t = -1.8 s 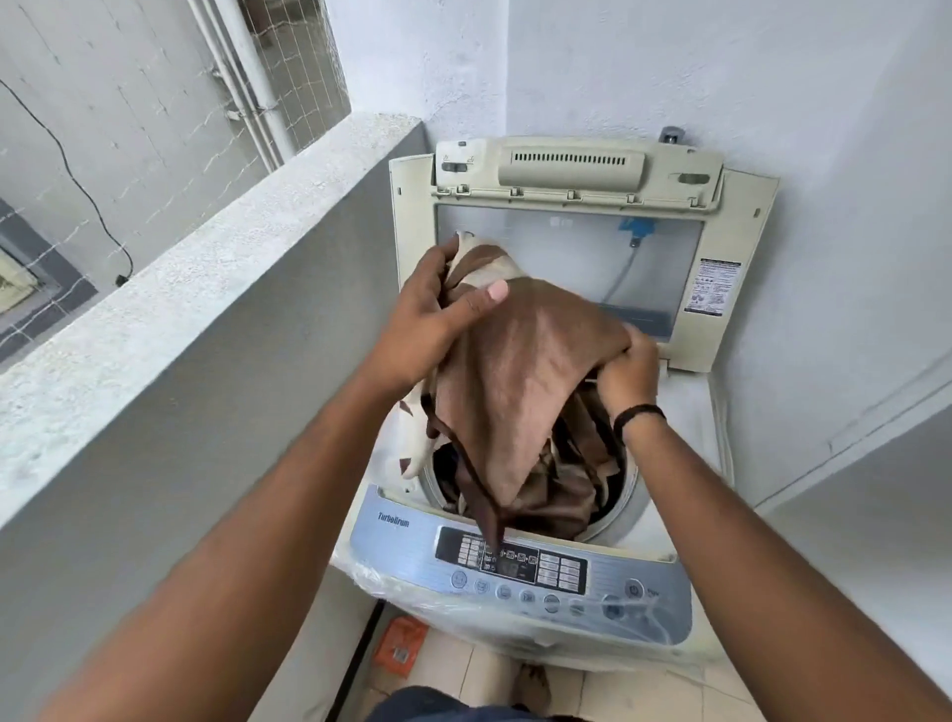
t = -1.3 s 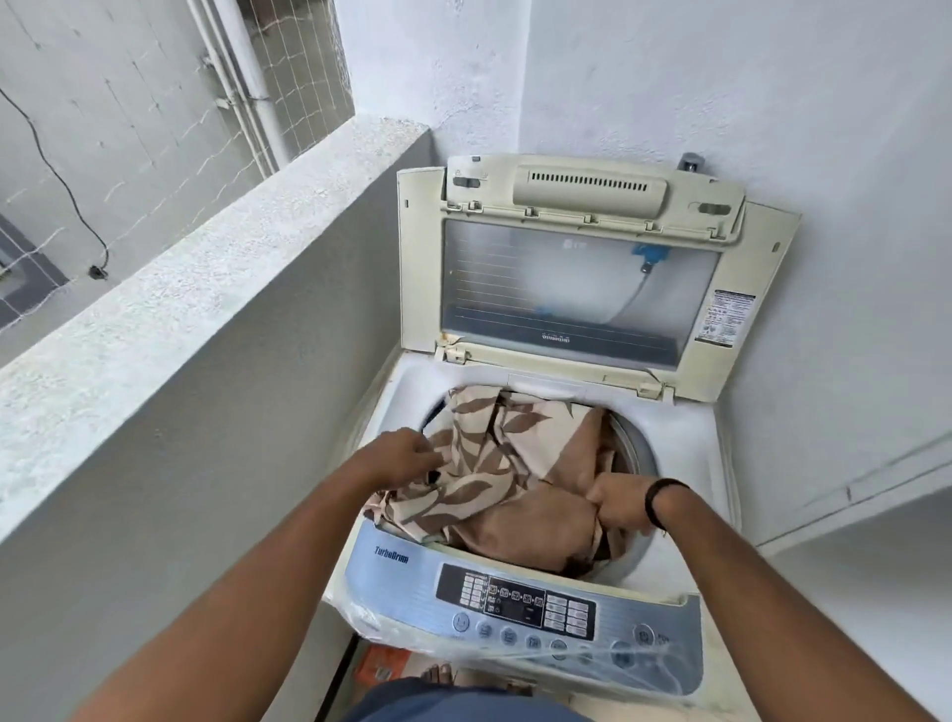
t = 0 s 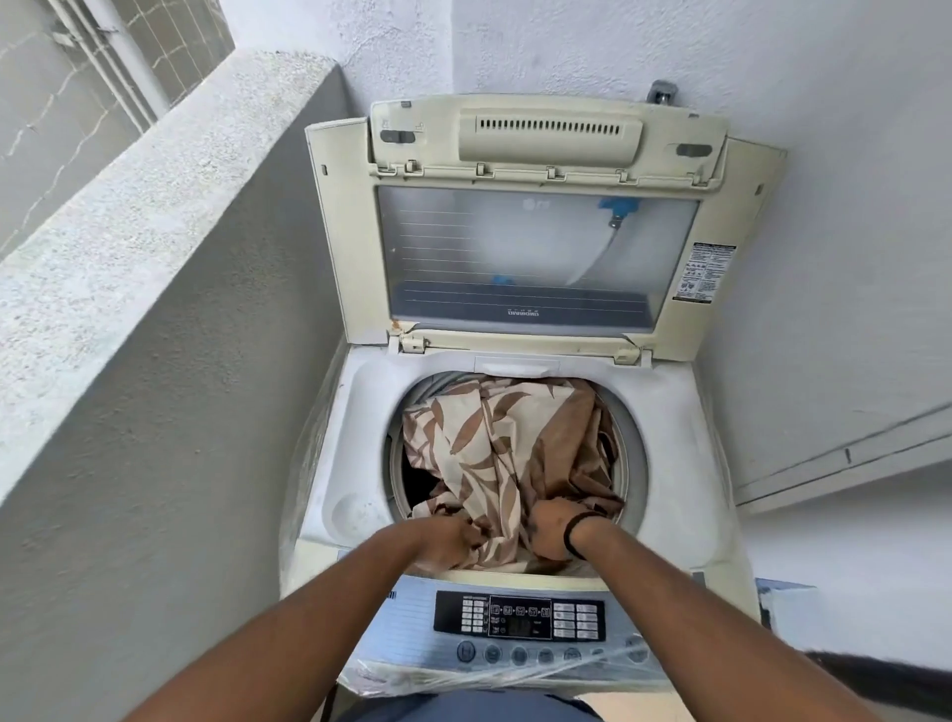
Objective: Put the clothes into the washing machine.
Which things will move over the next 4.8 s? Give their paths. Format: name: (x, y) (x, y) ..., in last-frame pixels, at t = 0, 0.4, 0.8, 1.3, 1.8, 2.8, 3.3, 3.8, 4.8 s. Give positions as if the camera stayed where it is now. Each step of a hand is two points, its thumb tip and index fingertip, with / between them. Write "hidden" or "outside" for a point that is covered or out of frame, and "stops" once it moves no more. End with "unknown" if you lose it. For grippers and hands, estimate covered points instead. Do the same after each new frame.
left hand: (454, 545)/(475, 536) (442, 511)/(441, 497) (458, 439)/(459, 410) (472, 530)/(473, 500) (469, 468)/(478, 419) (465, 506)/(488, 434) (455, 495)/(493, 439) (451, 472)/(503, 440) (473, 508)/(504, 417)
right hand: (538, 532)/(540, 528) (524, 484)/(539, 493) (530, 552)/(537, 559) (529, 483)/(536, 489) (491, 559)/(480, 541) (518, 520)/(497, 438) (462, 572)/(447, 575) (558, 502)/(541, 467) (538, 519)/(512, 440)

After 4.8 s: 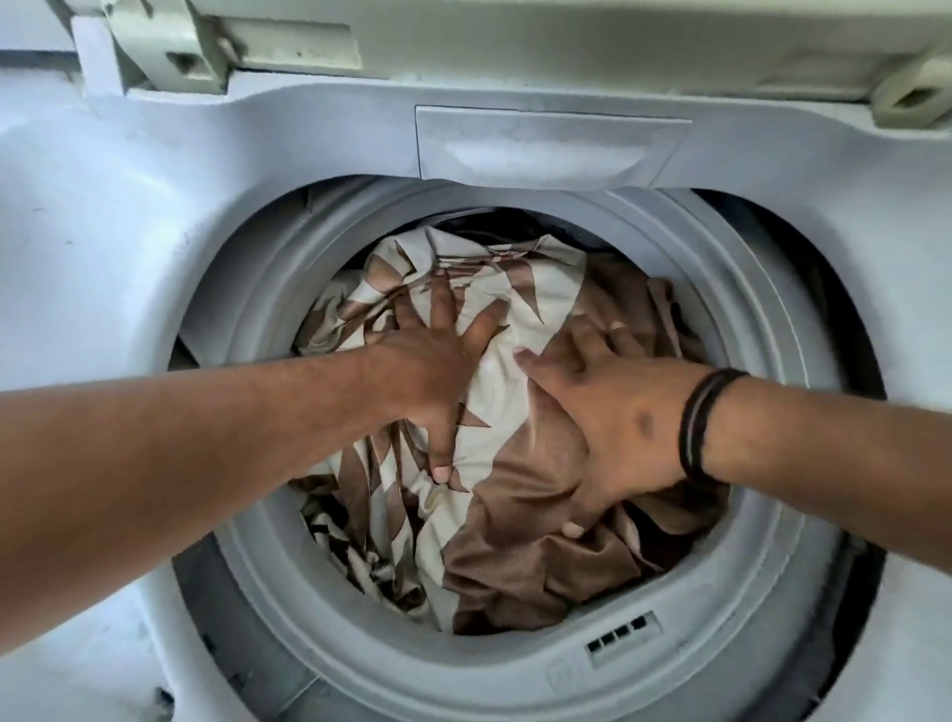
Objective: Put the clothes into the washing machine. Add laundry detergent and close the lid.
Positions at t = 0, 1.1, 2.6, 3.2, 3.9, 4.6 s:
brown and cream leaf-patterned sheet: (506, 424) (532, 454) stops
white detergent drawer: (547, 147) (547, 147) (570, 148) (585, 148) (770, 129) hidden
left hand: (442, 478)/(500, 289) (457, 72)/(479, 145) (412, 121)/(449, 178) (413, 155)/(434, 175) (409, 232)/(446, 243) unknown
right hand: (580, 513)/(519, 341) (569, 35)/(617, 15) (634, 108)/(641, 134) (641, 166)/(638, 164) (674, 248)/(679, 243) unknown

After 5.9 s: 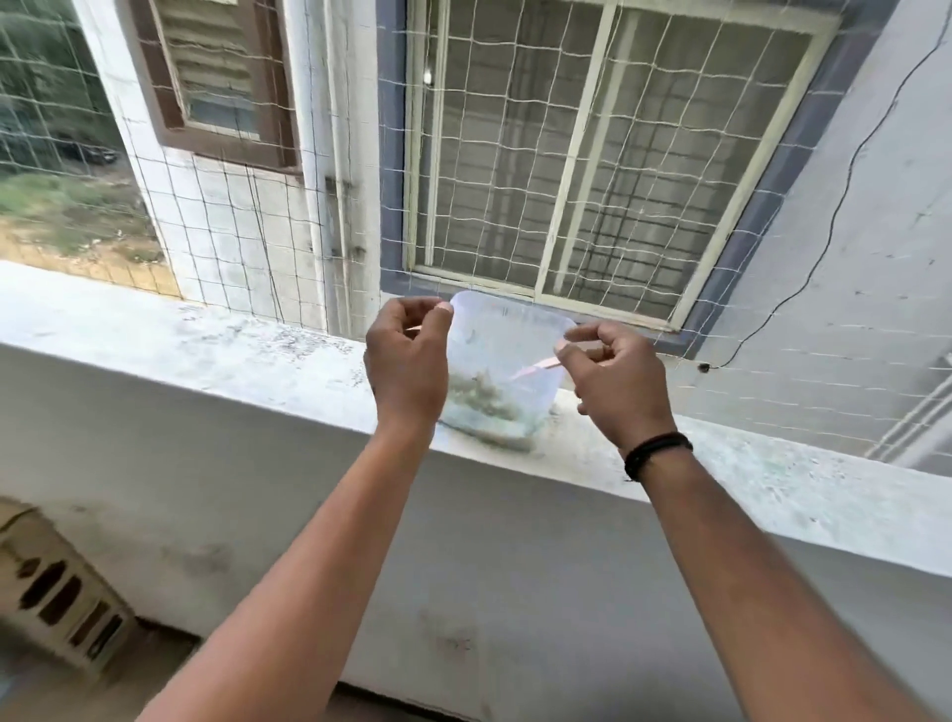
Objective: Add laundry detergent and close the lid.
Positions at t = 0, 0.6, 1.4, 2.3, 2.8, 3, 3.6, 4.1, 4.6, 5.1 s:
translucent plastic detergent container: (498, 369) (545, 365) outside outside outside outside outside outside outside outside
pale pink plastic spoon: (538, 366) (558, 402) outside outside outside outside outside outside outside outside
left hand: (441, 302)/(442, 306) (509, 310)/(506, 328) outside outside outside outside outside outside outside outside
right hand: (557, 343)/(559, 342) (568, 416)/(578, 407) outside outside outside outside outside outside outside outside

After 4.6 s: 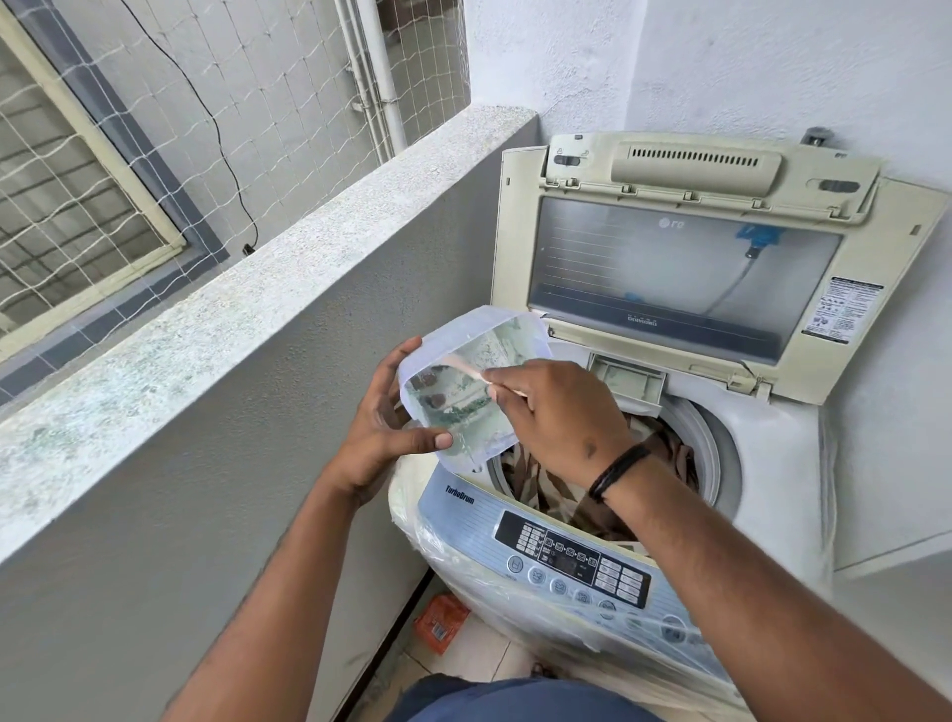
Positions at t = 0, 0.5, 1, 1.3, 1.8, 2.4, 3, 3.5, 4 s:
translucent plastic detergent container: (473, 387) (475, 395) (484, 397) (481, 394) (497, 375) (494, 379) (488, 387) (501, 375) (522, 349)
pale pink plastic spoon: (470, 371) (466, 423) (472, 420) (462, 418) (523, 372) (513, 385) (512, 418) (550, 394) (619, 350)
left hand: (455, 451)/(432, 355) (455, 462)/(435, 365) (457, 465)/(444, 362) (452, 458)/(443, 353) (483, 442)/(446, 344) (477, 443)/(445, 347) (478, 446)/(436, 361) (499, 424)/(450, 356) (528, 378)/(476, 346)
right hand: (494, 383)/(481, 371) (486, 413)/(483, 421) (489, 413)/(474, 403) (491, 432)/(473, 428) (542, 407)/(527, 387) (522, 419)/(514, 407) (533, 418)/(518, 425) (578, 398)/(567, 395) (648, 359)/(633, 357)

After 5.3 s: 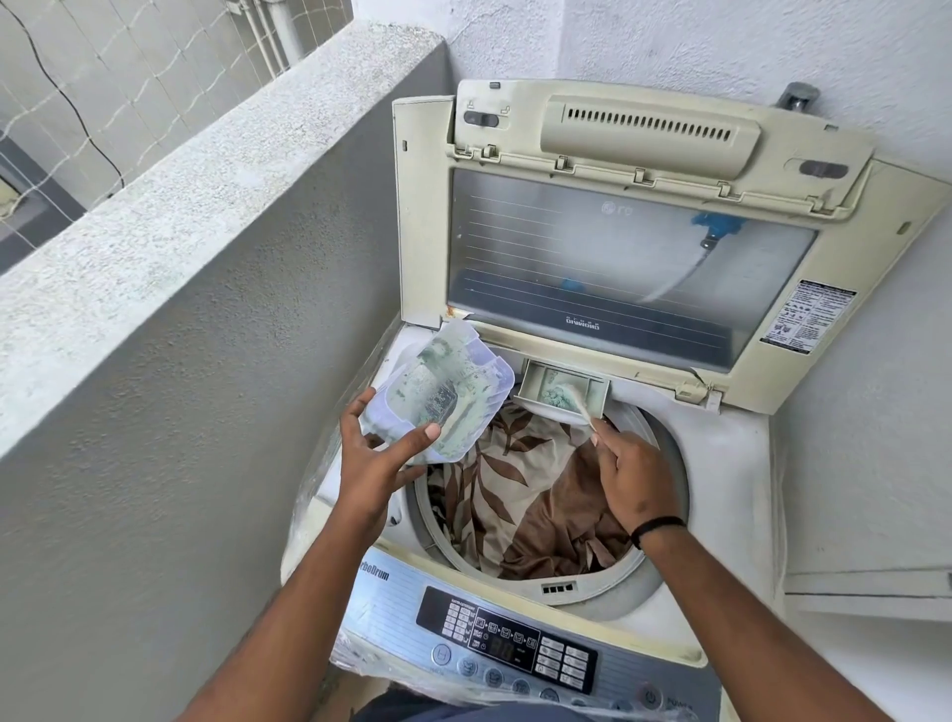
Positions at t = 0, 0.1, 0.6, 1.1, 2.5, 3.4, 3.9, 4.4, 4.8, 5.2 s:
translucent plastic detergent container: (442, 392) (444, 394) (448, 396) (434, 407) (434, 424) (417, 442) (413, 436) (425, 435) (410, 434) (404, 435)
pale pink plastic spoon: (582, 408) (582, 407) (596, 408) (470, 399) (416, 450) (450, 405) (420, 426) (437, 392) (419, 424) (433, 412)
left hand: (437, 437)/(381, 391) (439, 439)/(383, 390) (444, 451)/(388, 389) (425, 451)/(377, 404) (414, 513)/(368, 433) (412, 514)/(365, 440) (401, 525)/(338, 426) (419, 524)/(357, 424) (410, 516)/(340, 428) (381, 523)/(334, 429)
right hand: (600, 438)/(592, 417) (601, 437)/(593, 415) (619, 422)/(608, 413) (504, 437)/(491, 423) (438, 451)/(418, 445) (477, 445)/(460, 431) (468, 469)/(443, 436) (458, 444)/(448, 396) (461, 458)/(449, 470) (459, 459)/(445, 446)

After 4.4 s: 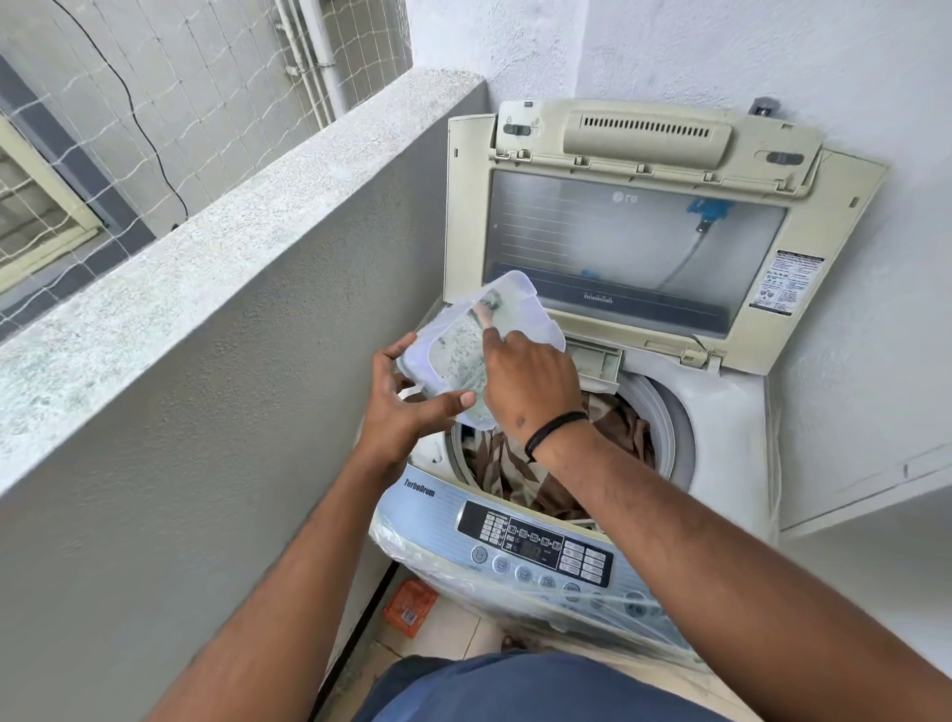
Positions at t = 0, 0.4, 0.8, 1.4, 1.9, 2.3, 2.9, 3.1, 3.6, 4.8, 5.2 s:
translucent plastic detergent container: (476, 345) (464, 346) (459, 350) (468, 357) (469, 355) (474, 356) (463, 371) (468, 355) (475, 365) (474, 370) (470, 362)
pale pink plastic spoon: (485, 317) (473, 335) (482, 330) (461, 356) (452, 399) (468, 361) (455, 349) (447, 398) (457, 393) (503, 365) (464, 386)
left hand: (472, 405)/(422, 343) (465, 402)/(408, 347) (443, 407)/(402, 352) (439, 415)/(413, 363) (436, 413)/(409, 353) (451, 417)/(419, 345) (441, 423)/(418, 347) (437, 417)/(410, 340) (451, 425)/(416, 337) (456, 427)/(420, 339) (444, 421)/(414, 332)
right hand: (500, 355)/(492, 324) (503, 363)/(494, 372) (502, 364)/(489, 361) (489, 380)/(474, 375) (482, 401)/(464, 399) (473, 359)/(457, 346) (480, 349)/(456, 342) (483, 398)/(451, 396) (500, 406)/(476, 389) (519, 397)/(510, 405) (482, 409)/(473, 418)

